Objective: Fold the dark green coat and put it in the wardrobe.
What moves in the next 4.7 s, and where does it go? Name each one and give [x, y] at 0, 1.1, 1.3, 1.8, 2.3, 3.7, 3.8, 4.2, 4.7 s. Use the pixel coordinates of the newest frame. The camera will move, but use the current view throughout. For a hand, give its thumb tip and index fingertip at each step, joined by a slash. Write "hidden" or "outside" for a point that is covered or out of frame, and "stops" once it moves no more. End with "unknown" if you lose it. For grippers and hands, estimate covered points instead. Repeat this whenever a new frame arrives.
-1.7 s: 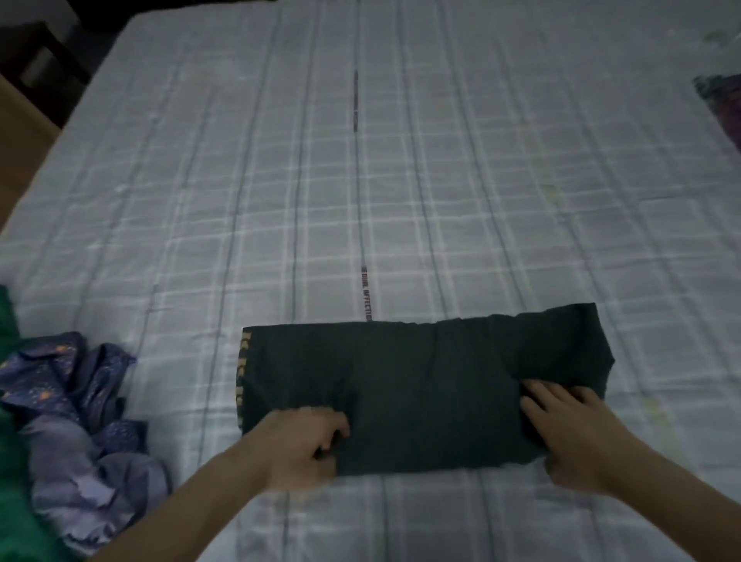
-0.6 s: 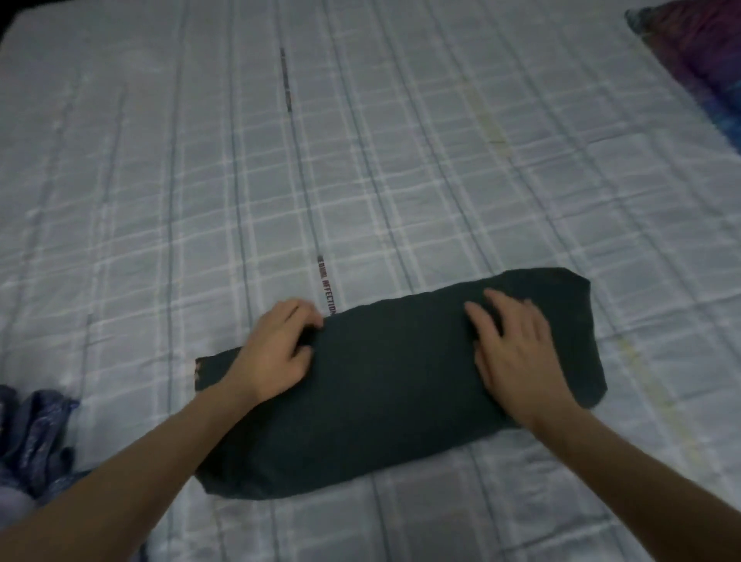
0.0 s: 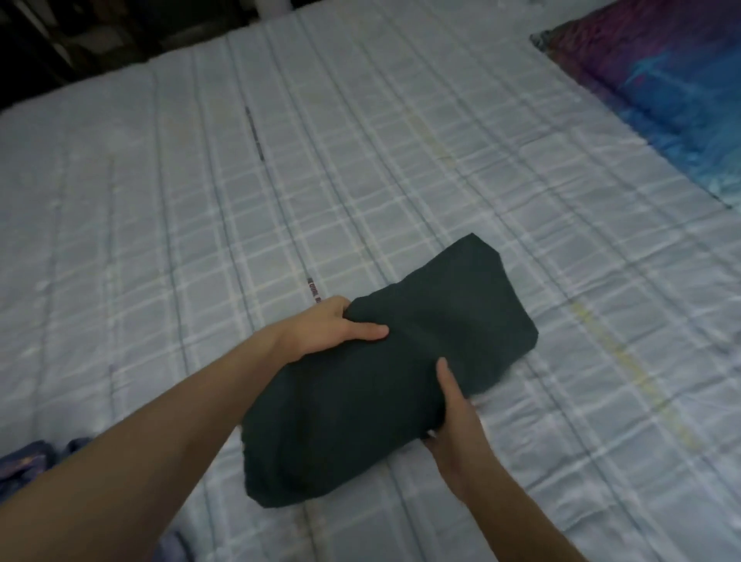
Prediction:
dark green coat: [388, 371] [337, 387] [334, 384] [346, 375] [346, 368] [206, 482] outside hidden hidden
left hand: [391, 334]/[385, 334] [301, 418]/[285, 417] [292, 373]/[251, 355] [326, 353]/[313, 319] [327, 349]/[317, 319] [101, 470]/[128, 404] outside unknown
right hand: [432, 356]/[425, 363] [369, 401]/[407, 369] [368, 372]/[402, 323] [358, 359]/[366, 322] [361, 360]/[370, 324] [244, 395]/[228, 372] [75, 444]/[53, 420] unknown

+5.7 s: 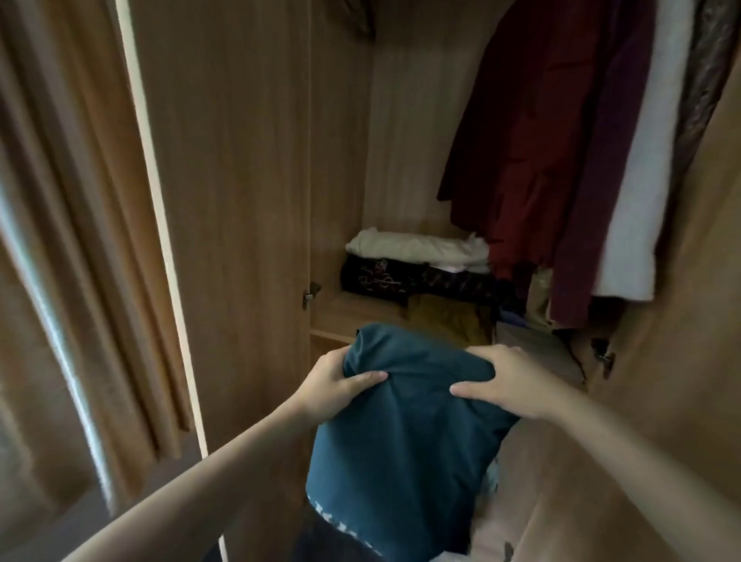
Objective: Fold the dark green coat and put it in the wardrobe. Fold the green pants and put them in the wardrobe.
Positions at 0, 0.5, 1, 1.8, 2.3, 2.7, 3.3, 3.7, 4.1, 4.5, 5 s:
dark green coat: [405, 440] [366, 323] [373, 287] [368, 295] [369, 295] [369, 294] [369, 289] [360, 290] hidden hidden hidden
left hand: [386, 372]/[384, 362] [342, 288]/[338, 294] [354, 272]/[350, 287] [362, 306]/[362, 302] [364, 298]/[358, 294] [365, 301]/[360, 292] [366, 307]/[360, 297] [431, 318]/[436, 302] [605, 517]/[649, 504] outside unknown
right hand: [447, 388]/[442, 372] [391, 330]/[394, 323] [395, 295]/[395, 288] [360, 312]/[375, 313] [366, 312]/[378, 309] [366, 308]/[377, 300] [388, 315]/[396, 305] [448, 340]/[465, 328] outside unknown

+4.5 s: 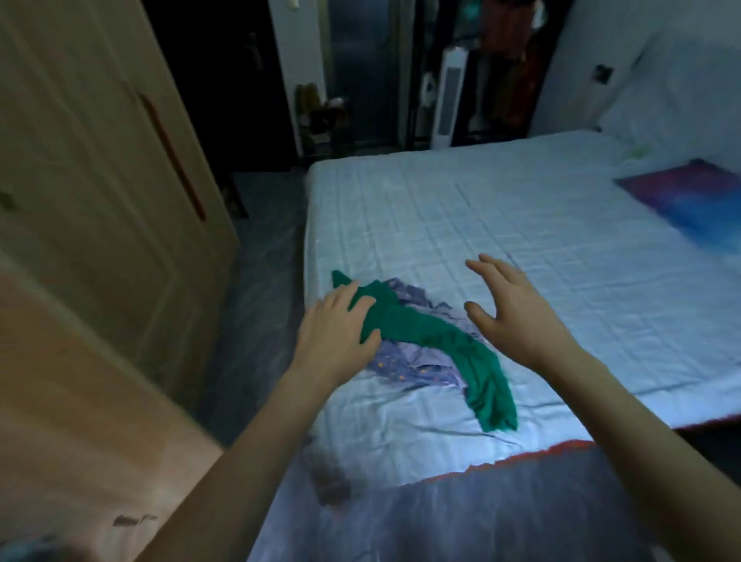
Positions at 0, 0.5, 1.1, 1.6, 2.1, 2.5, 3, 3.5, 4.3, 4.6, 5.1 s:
green pants: [428, 333] [428, 333] [428, 333] [428, 333] [430, 335] [449, 285] [491, 203] [559, 193] [591, 180] [584, 158] [577, 171]
left hand: [374, 338]/[368, 314] [410, 307]/[408, 289] [409, 270]/[405, 263] [405, 315]/[397, 296] [424, 340]/[418, 344] [401, 291]/[396, 290] [473, 166]/[471, 174] [582, 104]/[574, 105] [551, 114]/[534, 106] [548, 84]/[550, 65] [547, 105]/[541, 102]
right hand: [470, 307]/[472, 265] [466, 286]/[465, 264] [455, 249]/[452, 232] [460, 303]/[448, 298] [464, 332]/[454, 331] [500, 285]/[511, 278] [553, 196]/[549, 192] [573, 188]/[564, 186] [640, 112]/[640, 112] [646, 81]/[652, 80] [638, 103]/[655, 105]

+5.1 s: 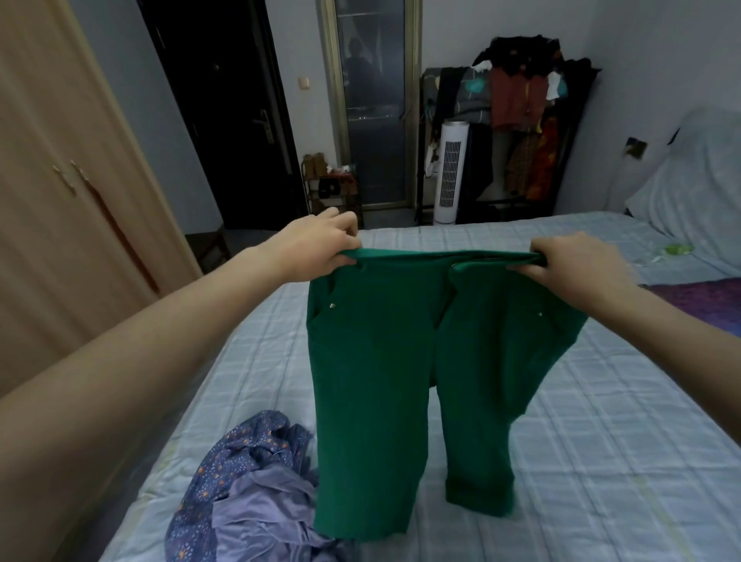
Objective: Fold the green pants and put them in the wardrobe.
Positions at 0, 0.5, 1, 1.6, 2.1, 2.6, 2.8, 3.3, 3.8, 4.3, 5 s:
green pants: [423, 353] [424, 319] [425, 297] [447, 181] [432, 450] [435, 528] [434, 532] [445, 536] [483, 524] [488, 525] [477, 447]

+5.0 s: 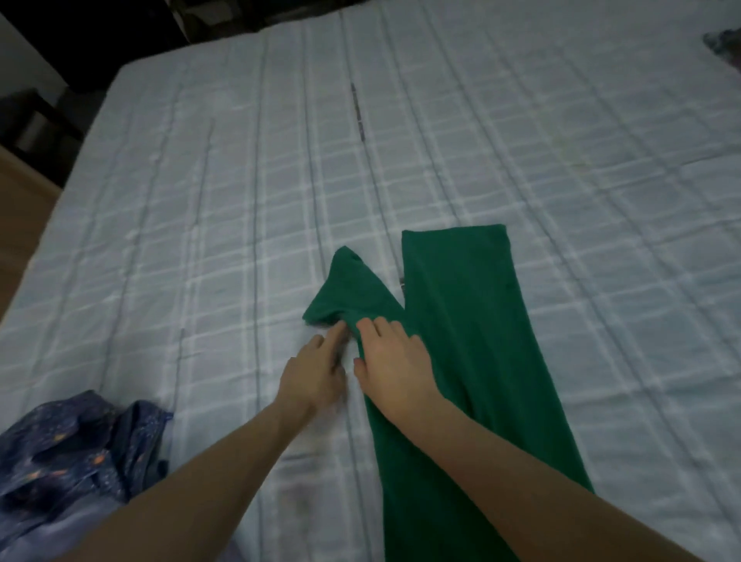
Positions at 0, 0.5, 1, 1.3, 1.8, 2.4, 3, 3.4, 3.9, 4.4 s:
green pants: [463, 382] [434, 352] [463, 349] [463, 355] [482, 460] outside outside outside outside outside
left hand: [337, 363]/[348, 318] [395, 258]/[365, 236] [421, 239]/[411, 211] [419, 255]/[408, 218] outside outside outside outside outside outside
right hand: [359, 357]/[362, 328] [432, 261]/[423, 269] [495, 245]/[508, 231] [481, 272]/[478, 250] [588, 510]/[590, 478] outside outside outside outside outside

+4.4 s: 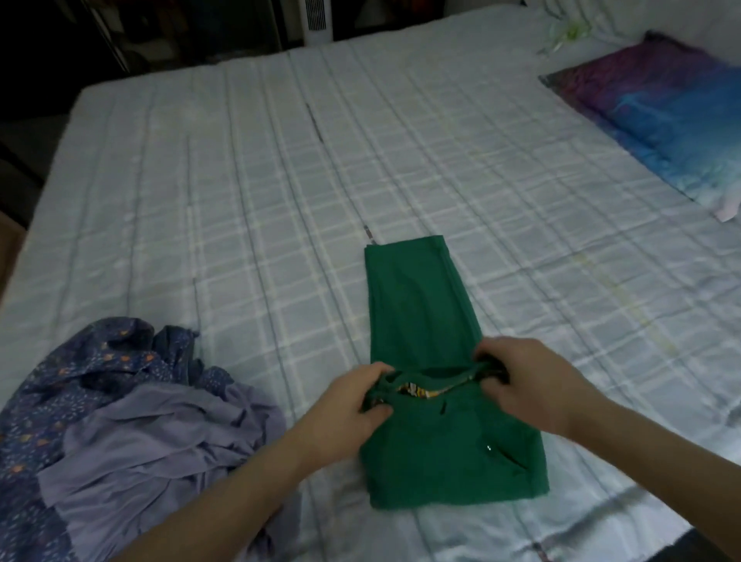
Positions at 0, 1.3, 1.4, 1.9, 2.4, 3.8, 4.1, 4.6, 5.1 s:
green pants: [440, 394] [412, 253] [404, 217] [399, 429] [398, 441] outside hidden hidden hidden
left hand: [388, 406]/[402, 383] [380, 202]/[373, 195] [376, 173]/[367, 165] [374, 543]/[373, 503] [361, 452]/[364, 434] outside unknown
right hand: [488, 380]/[478, 369] [431, 199]/[437, 194] [437, 172]/[444, 167] [451, 524]/[441, 509] [440, 425]/[427, 408] [37, 278]/[60, 219] unknown

